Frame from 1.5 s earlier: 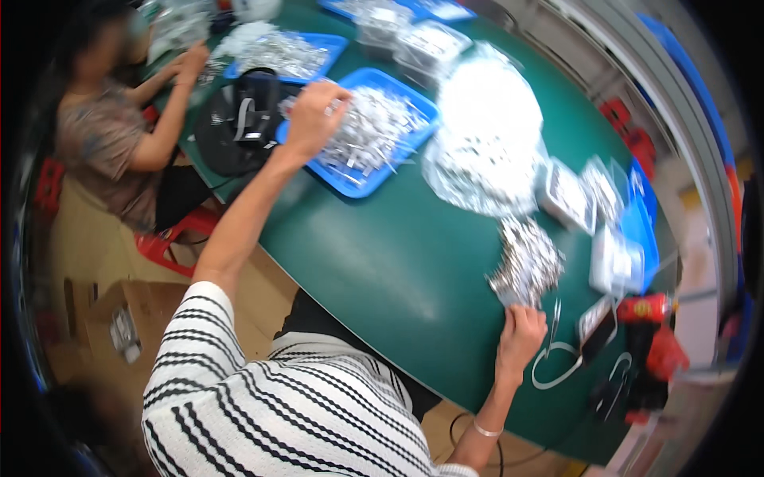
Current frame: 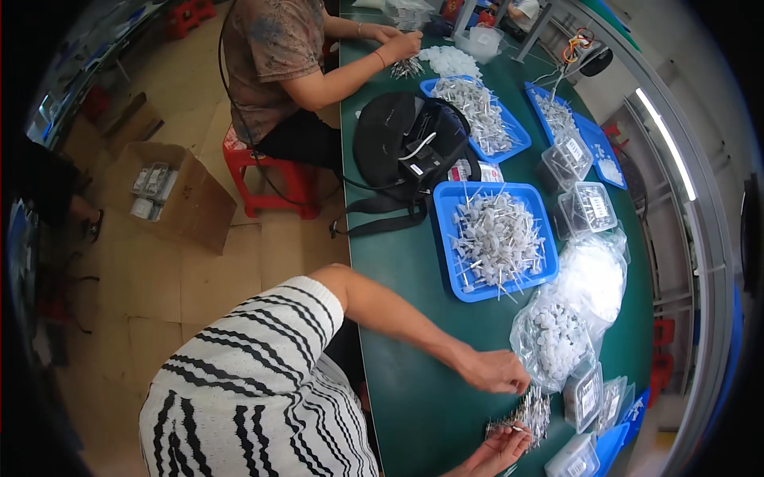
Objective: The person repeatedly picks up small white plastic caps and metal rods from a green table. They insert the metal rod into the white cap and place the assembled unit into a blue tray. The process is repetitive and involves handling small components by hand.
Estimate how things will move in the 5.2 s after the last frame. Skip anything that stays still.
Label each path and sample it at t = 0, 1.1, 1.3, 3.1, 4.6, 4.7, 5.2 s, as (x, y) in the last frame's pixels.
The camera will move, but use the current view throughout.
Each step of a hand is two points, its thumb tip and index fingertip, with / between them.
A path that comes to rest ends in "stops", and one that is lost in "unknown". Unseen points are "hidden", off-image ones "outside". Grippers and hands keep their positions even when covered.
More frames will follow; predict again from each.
thin metal rod: (510, 428) (498, 417) (496, 416) (501, 428) (504, 439) (506, 440) (505, 445)
left hand: (510, 389)/(517, 390) (496, 397)/(480, 405) (489, 400)/(477, 404) (492, 412)/(495, 411) (508, 420)/(507, 421) (508, 422)/(508, 423) (510, 425)/(511, 426)
right hand: (523, 432)/(525, 427) (499, 421)/(502, 413) (496, 420)/(499, 411) (498, 427)/(507, 420) (503, 437)/(513, 429) (504, 438)/(514, 429) (502, 442)/(514, 436)

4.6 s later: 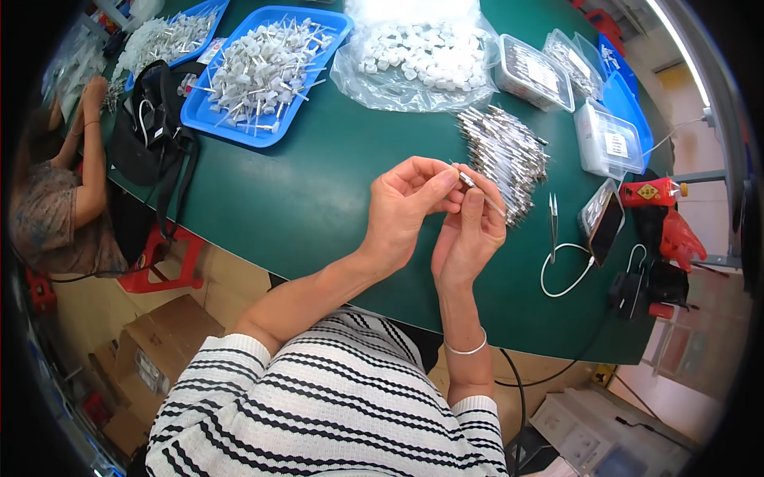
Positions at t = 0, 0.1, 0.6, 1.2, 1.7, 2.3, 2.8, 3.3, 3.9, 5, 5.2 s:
thin metal rod: (479, 191) (483, 191) (487, 197) (486, 199) (483, 199) (490, 199) (483, 181) (475, 179) (470, 181) (464, 184) (463, 184)
left hand: (448, 172)/(454, 172) (451, 174)/(457, 173) (455, 174)/(462, 173) (453, 173)/(462, 175) (450, 171)/(460, 173) (447, 176)/(461, 174) (426, 160)/(438, 147) (426, 167)/(437, 156) stops
right hand: (474, 191)/(474, 172) (477, 191)/(476, 172) (477, 197)/(483, 178) (476, 197)/(482, 180) (475, 198)/(479, 180) (482, 198)/(487, 179) (477, 178)/(477, 170) (469, 177)/(468, 171) (460, 176)/(461, 171) (449, 179)/(456, 176) (449, 178)/(455, 176)

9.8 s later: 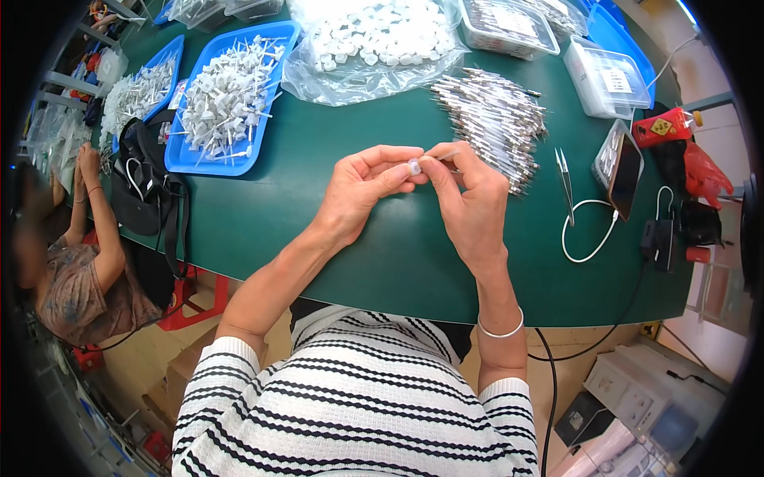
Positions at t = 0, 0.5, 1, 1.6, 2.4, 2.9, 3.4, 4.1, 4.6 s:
thin metal rod: (442, 161) (442, 160) (443, 169) (439, 173) hidden hidden hidden hidden (465, 187)
left hand: (410, 167)/(420, 155) (409, 167)/(420, 154) (405, 166)/(410, 140) (402, 171)/(411, 153) (403, 174)/(403, 137) (411, 168)/(409, 157) (399, 159)/(407, 158) (196, 86)/(191, 76) (377, 60)/(377, 56)
right hand: (427, 161)/(433, 160) (425, 163)/(430, 158) (430, 169)/(429, 168) (426, 172)/(425, 176) (417, 179)/(421, 172) (414, 177)/(427, 176) (406, 185)/(418, 181) (485, 181)/(486, 175) (472, 189)/(476, 187)

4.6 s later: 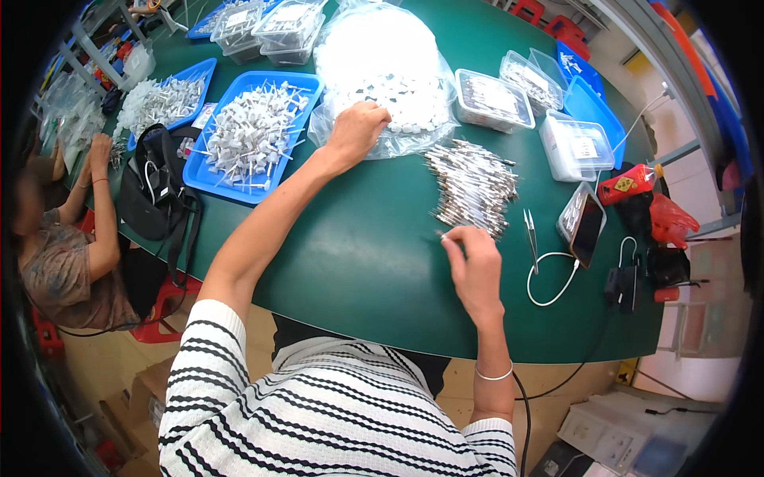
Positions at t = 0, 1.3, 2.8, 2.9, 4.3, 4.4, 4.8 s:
small white plastic cap: hidden (415, 218) (420, 202) (420, 201) (415, 211) stops
thin metal rod: (451, 240) (445, 209) (446, 216) (447, 215) (449, 217) (452, 214) (454, 213)
left hand: (386, 125)/(386, 121) (408, 214)/(418, 212) (416, 205)/(422, 205) (415, 205)/(421, 204) (410, 205)/(421, 204) (411, 209)/(421, 205) (411, 214)/(422, 211)
right hand: (453, 239)/(456, 237) (447, 209)/(438, 204) (444, 215)/(445, 208) (443, 215)/(445, 208) (450, 212)/(441, 211) (454, 212)/(445, 210) (456, 207)/(446, 209)

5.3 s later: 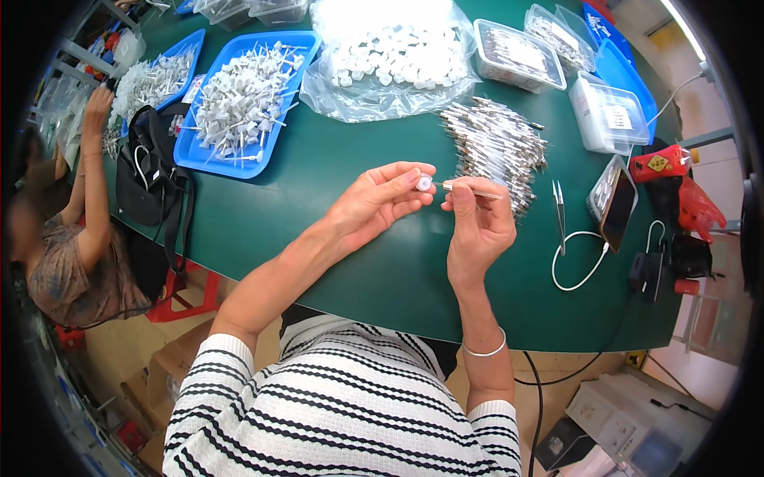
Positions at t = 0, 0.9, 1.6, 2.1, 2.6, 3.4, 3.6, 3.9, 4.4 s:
thin metal rod: (470, 191) (460, 198) (460, 199) (440, 191) (438, 195) (440, 212) (439, 211) (435, 204) (433, 201)
right hand: (456, 188)/(463, 184) (441, 192)/(452, 188) (442, 190)/(453, 185) (436, 193)/(448, 188) (430, 198)/(444, 193) (425, 201)/(437, 197) stops

